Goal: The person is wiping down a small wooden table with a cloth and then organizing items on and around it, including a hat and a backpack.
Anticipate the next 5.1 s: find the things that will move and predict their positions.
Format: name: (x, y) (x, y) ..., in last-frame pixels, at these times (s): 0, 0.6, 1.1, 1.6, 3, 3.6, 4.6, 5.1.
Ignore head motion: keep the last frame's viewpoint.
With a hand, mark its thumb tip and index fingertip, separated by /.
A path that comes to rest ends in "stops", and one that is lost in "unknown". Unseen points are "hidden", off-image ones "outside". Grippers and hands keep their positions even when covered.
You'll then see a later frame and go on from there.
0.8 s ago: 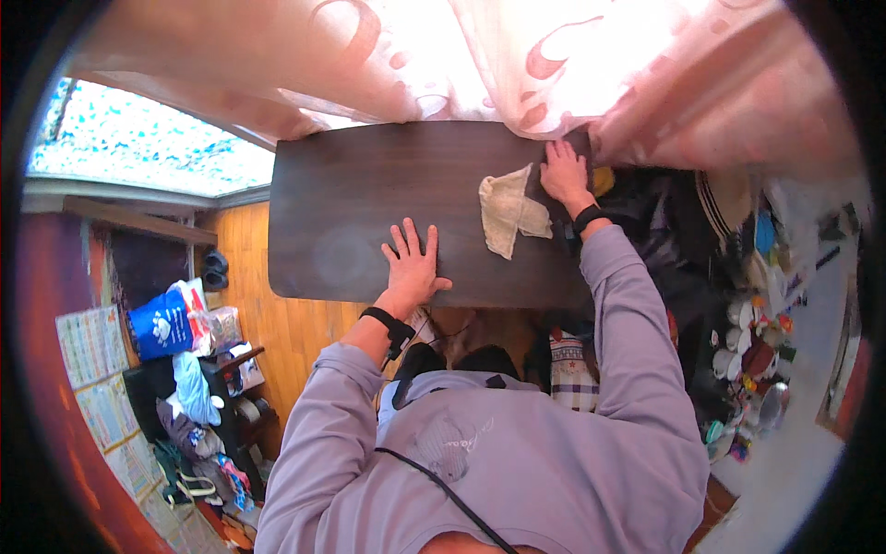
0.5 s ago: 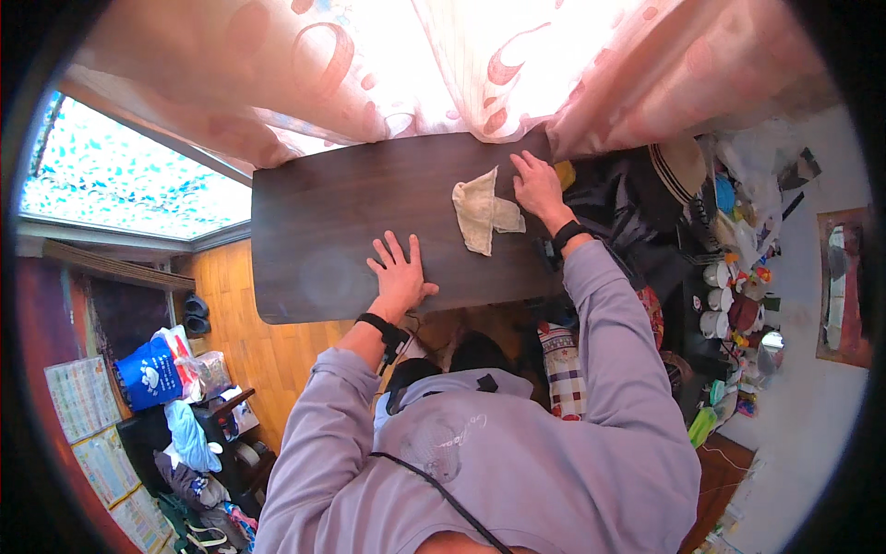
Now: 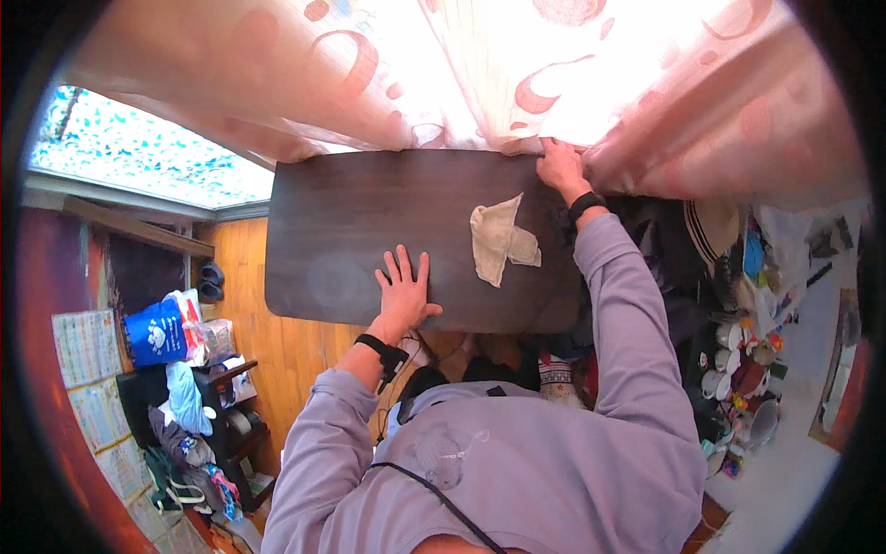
pink patterned curtain: (554, 80) (546, 76) (541, 70) (545, 81) (562, 79) (571, 80) (561, 80) (538, 58)
left hand: (439, 309)/(424, 253) (435, 312)/(420, 255) (438, 312)/(424, 255) (438, 311)/(424, 254) (525, 150)/(512, 147) (545, 145)/(527, 154) (526, 164)/(515, 163) (494, 196)/(490, 177)
right hand: (545, 160)/(543, 138) (512, 179)/(516, 168) (460, 153)/(484, 130) (450, 164)/(462, 154) (567, 149)/(558, 150) (559, 160)/(560, 162) (567, 175)/(569, 169) (582, 202)/(576, 196)

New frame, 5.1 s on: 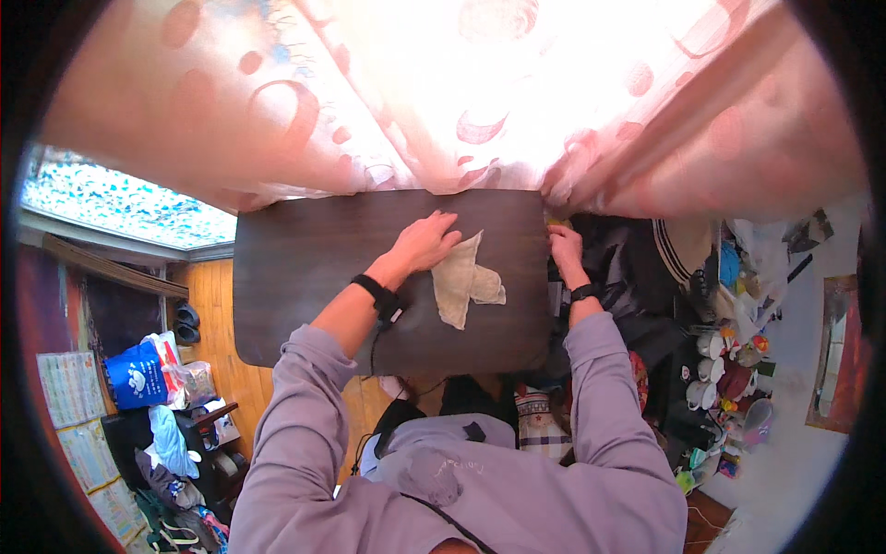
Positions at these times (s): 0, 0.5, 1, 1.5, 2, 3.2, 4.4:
beige cleaning cloth: (462, 281) (454, 276) (387, 320) (519, 326) (426, 343) (265, 352) (172, 462)
left hand: (457, 236)/(453, 215) (341, 302)/(332, 273) (331, 342)/(312, 295) (329, 343)/(311, 295) (329, 340)/(310, 295) (269, 406)/(266, 391) (167, 470)/(172, 463)
right hand: (551, 232)/(545, 225) (466, 286)/(463, 263) (394, 343)/(377, 323) (506, 342)/(513, 322) (421, 365)/(415, 344) (280, 360)/(263, 356) (166, 459)/(168, 467)

